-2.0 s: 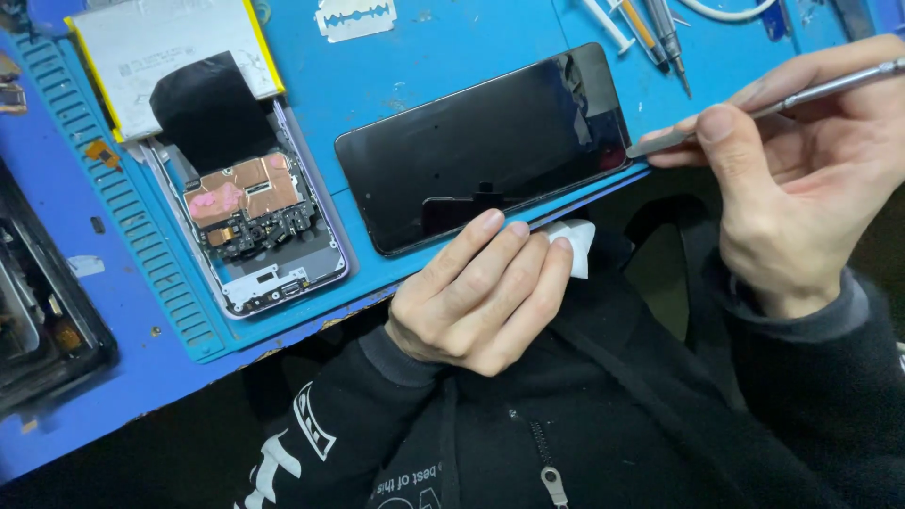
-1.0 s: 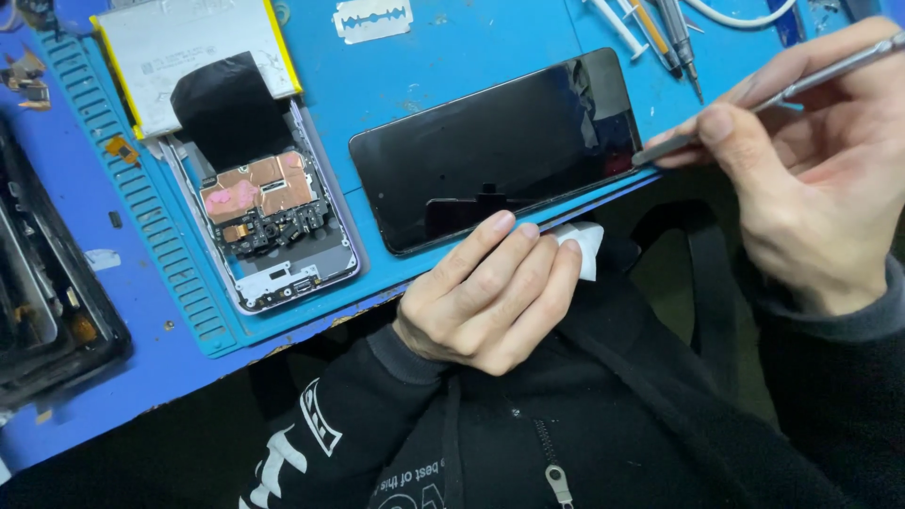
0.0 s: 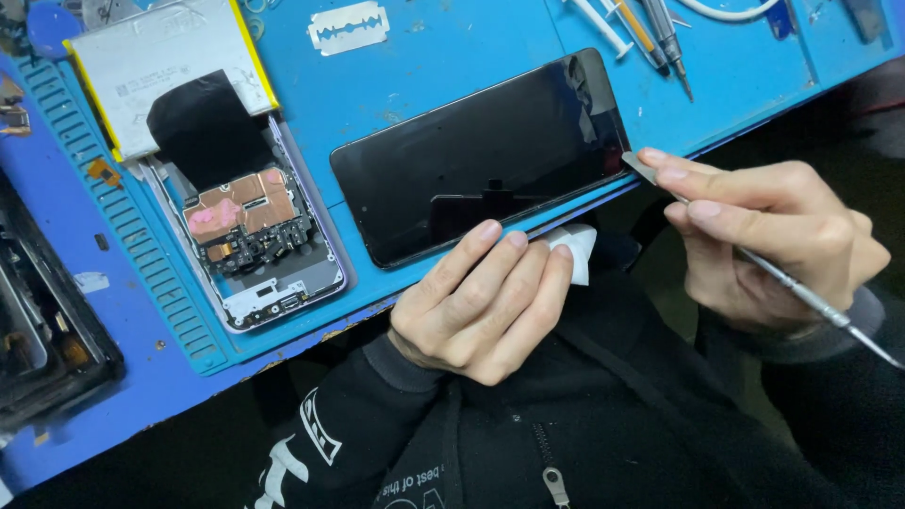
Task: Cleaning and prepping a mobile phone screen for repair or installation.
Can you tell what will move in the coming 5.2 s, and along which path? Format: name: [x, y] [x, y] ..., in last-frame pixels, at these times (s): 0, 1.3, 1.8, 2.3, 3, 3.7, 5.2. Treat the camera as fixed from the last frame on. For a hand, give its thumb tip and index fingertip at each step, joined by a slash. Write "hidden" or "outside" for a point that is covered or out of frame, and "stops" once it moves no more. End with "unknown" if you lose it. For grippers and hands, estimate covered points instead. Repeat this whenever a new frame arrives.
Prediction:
metal pry tool: [771, 269] [769, 263] [765, 246] [760, 222] [758, 208] [754, 191] [724, 190]
white cleaning wipe: [578, 247] [579, 247] [579, 244] [577, 242] [569, 242] [572, 237] [556, 227]
left hand: [539, 261]/[562, 243] [542, 263]/[564, 242] [544, 262]/[563, 243] [543, 264]/[563, 241] [534, 262]/[554, 242] [533, 257]/[547, 240] [531, 249]/[543, 226]
right hand: [669, 203]/[690, 195] [670, 196]/[686, 198] [665, 176]/[695, 176] [656, 159]/[680, 161] [652, 138]/[690, 132] [653, 123]/[685, 114] [649, 142]/[663, 122]

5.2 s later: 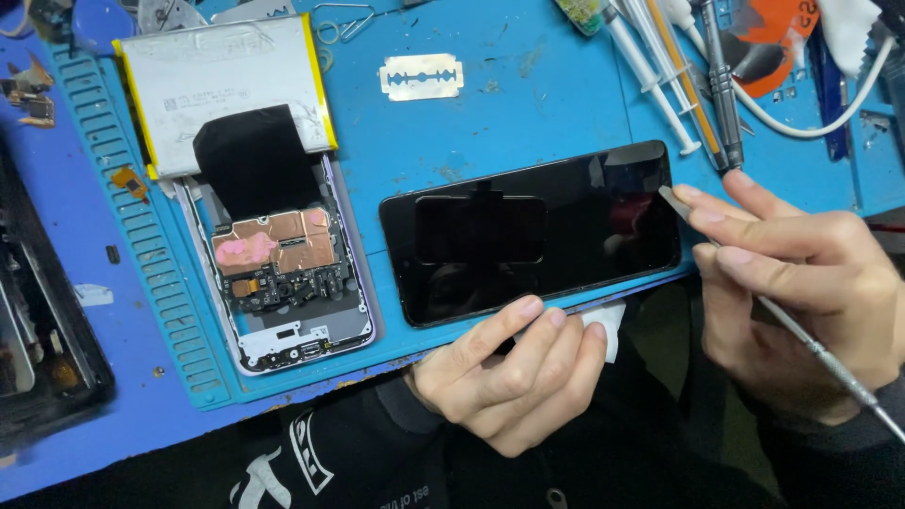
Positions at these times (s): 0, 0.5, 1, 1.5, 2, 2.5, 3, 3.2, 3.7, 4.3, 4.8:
metal pry tool: [781, 315] [787, 302] [780, 290] [775, 288] [777, 171] [737, 151] [723, 150] [730, 158] [718, 148] [716, 147] [695, 159]
white cleaning wipe: [608, 327] [610, 326] [607, 324] [604, 319] [590, 324] [591, 327] [591, 327] [593, 327] [588, 322] [586, 320] [576, 324]
left hand: [578, 343]/[594, 321] [576, 343]/[594, 324] [562, 341]/[584, 324] [570, 349]/[589, 322] [555, 349]/[577, 332] [557, 343]/[580, 334] [558, 343]/[580, 333] [558, 341]/[581, 333] [554, 342]/[576, 329] [554, 344]/[572, 327] [553, 354]/[565, 336]
right hand: [704, 242]/[730, 234] [706, 227]/[731, 222] [704, 222]/[725, 224] [710, 221]/[722, 223] [764, 161]/[739, 158] [749, 133]/[714, 135] [736, 132]/[711, 135] [740, 138]/[711, 143] [732, 134]/[702, 138] [729, 135]/[704, 136] [700, 146]/[669, 155]

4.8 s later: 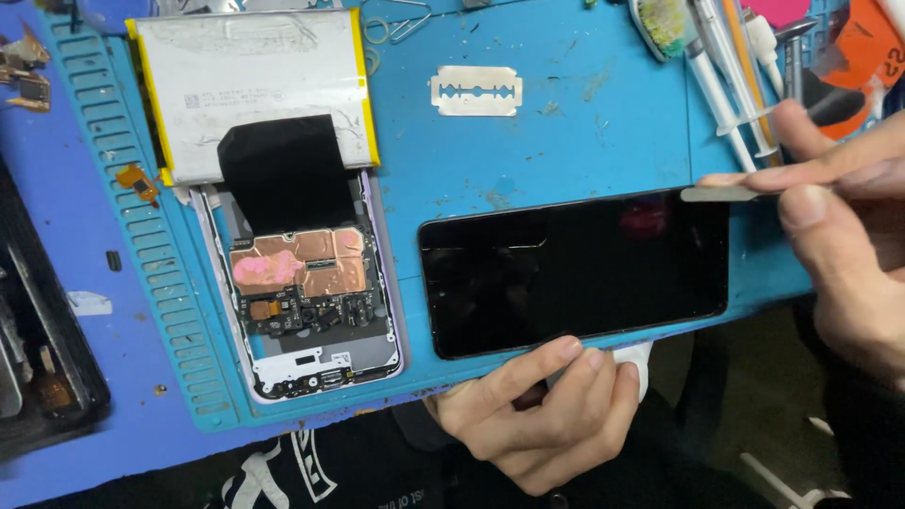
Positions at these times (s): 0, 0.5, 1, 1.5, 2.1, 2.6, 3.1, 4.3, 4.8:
metal pry tool: [792, 192] [762, 184] [743, 194] [749, 188] [756, 188] [717, 194] [666, 191] [672, 197] [661, 203]
white cleaning wipe: [636, 361] [627, 367] [623, 366] [624, 366] [625, 369] [621, 373] [616, 370] hidden hidden
left hand: [606, 389]/[622, 372] [618, 407]/[618, 386] [610, 407]/[613, 384] [607, 398]/[615, 383] [602, 401]/[609, 381] [588, 398]/[603, 372] [577, 394]/[595, 374] [583, 397]/[592, 379] [584, 404]/[596, 382]
right hand: [805, 180]/[759, 181] [749, 202]/[704, 183] [749, 182]/[704, 186] [751, 183]/[712, 182] [762, 184]/[710, 176] [673, 202]/[642, 204] [626, 177]/[611, 206] [629, 197]/[594, 198] [620, 205]/[585, 210]

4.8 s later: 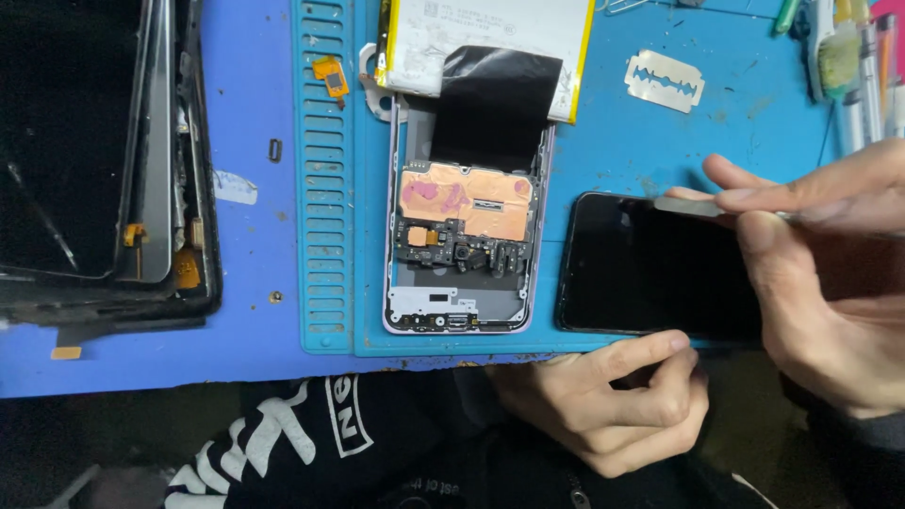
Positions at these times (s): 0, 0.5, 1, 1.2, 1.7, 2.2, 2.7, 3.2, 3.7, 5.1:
metal pry tool: [792, 216] [787, 212] [780, 210] [767, 210] [755, 212] [754, 221] [831, 420] [876, 407] outside outside
white cleaning wipe: hidden hidden hidden hidden hidden hidden [665, 474] [589, 434] [587, 397] [574, 393]
left hand: [661, 396]/[685, 375] [666, 396]/[688, 381] [671, 405]/[692, 389] [666, 403]/[690, 390] [668, 403]/[690, 390] [664, 406]/[681, 392] [618, 455]/[648, 454] [565, 408]/[558, 407] [558, 391]/[569, 375] [551, 382]/[562, 368]
right hand: [748, 212]/[703, 212] [741, 210]/[707, 206] [724, 223]/[689, 200] [716, 200]/[700, 199] [715, 197]/[687, 213] [721, 216]/[703, 223] [742, 362]/[795, 386] [873, 398]/[834, 375] outside [903, 462]/outside

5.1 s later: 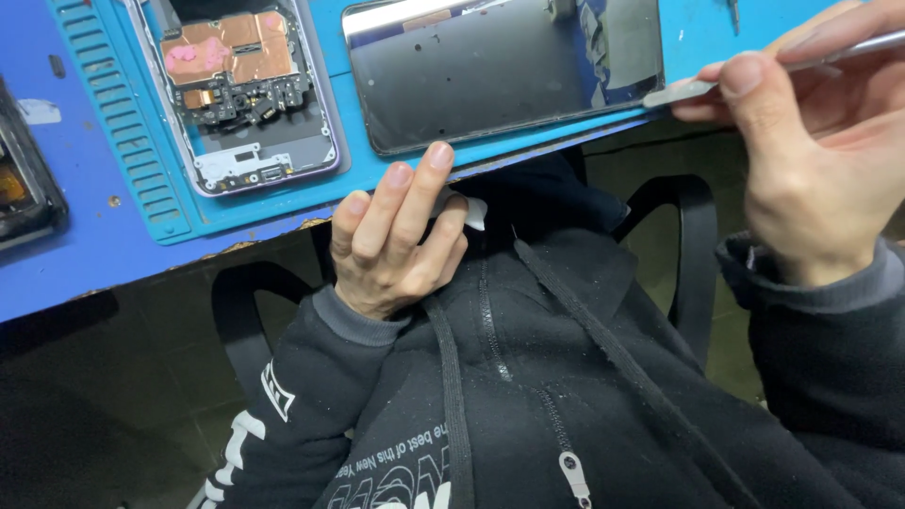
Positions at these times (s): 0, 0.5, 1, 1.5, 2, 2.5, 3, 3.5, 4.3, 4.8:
metal pry tool: [792, 68] [784, 70] [773, 76] [776, 82] [762, 85] [760, 86] [750, 82] [726, 85] [715, 85] [694, 83]
left hand: [443, 207]/[455, 197] [439, 207]/[449, 200] [436, 205]/[447, 202] [436, 202]/[443, 202] [432, 200]/[439, 206] [433, 200]/[439, 209] [430, 200]/[437, 211] [431, 199]/[432, 212] stops
right hand: [762, 100]/[772, 79] [752, 90]/[761, 85] [750, 107]/[756, 94] [738, 101]/[746, 93] [721, 99]/[737, 94] [720, 109]/[733, 95] [687, 100]/[708, 87] [692, 107]/[709, 95] [676, 100]/[693, 95] [651, 94]/[673, 76]

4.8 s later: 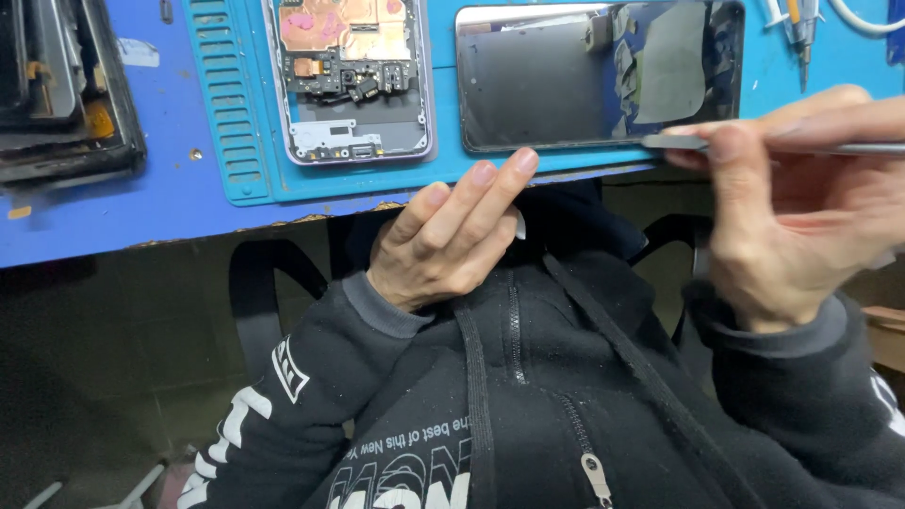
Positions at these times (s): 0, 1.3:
right hand: [742, 149]/[772, 136] [689, 132]/[750, 116]

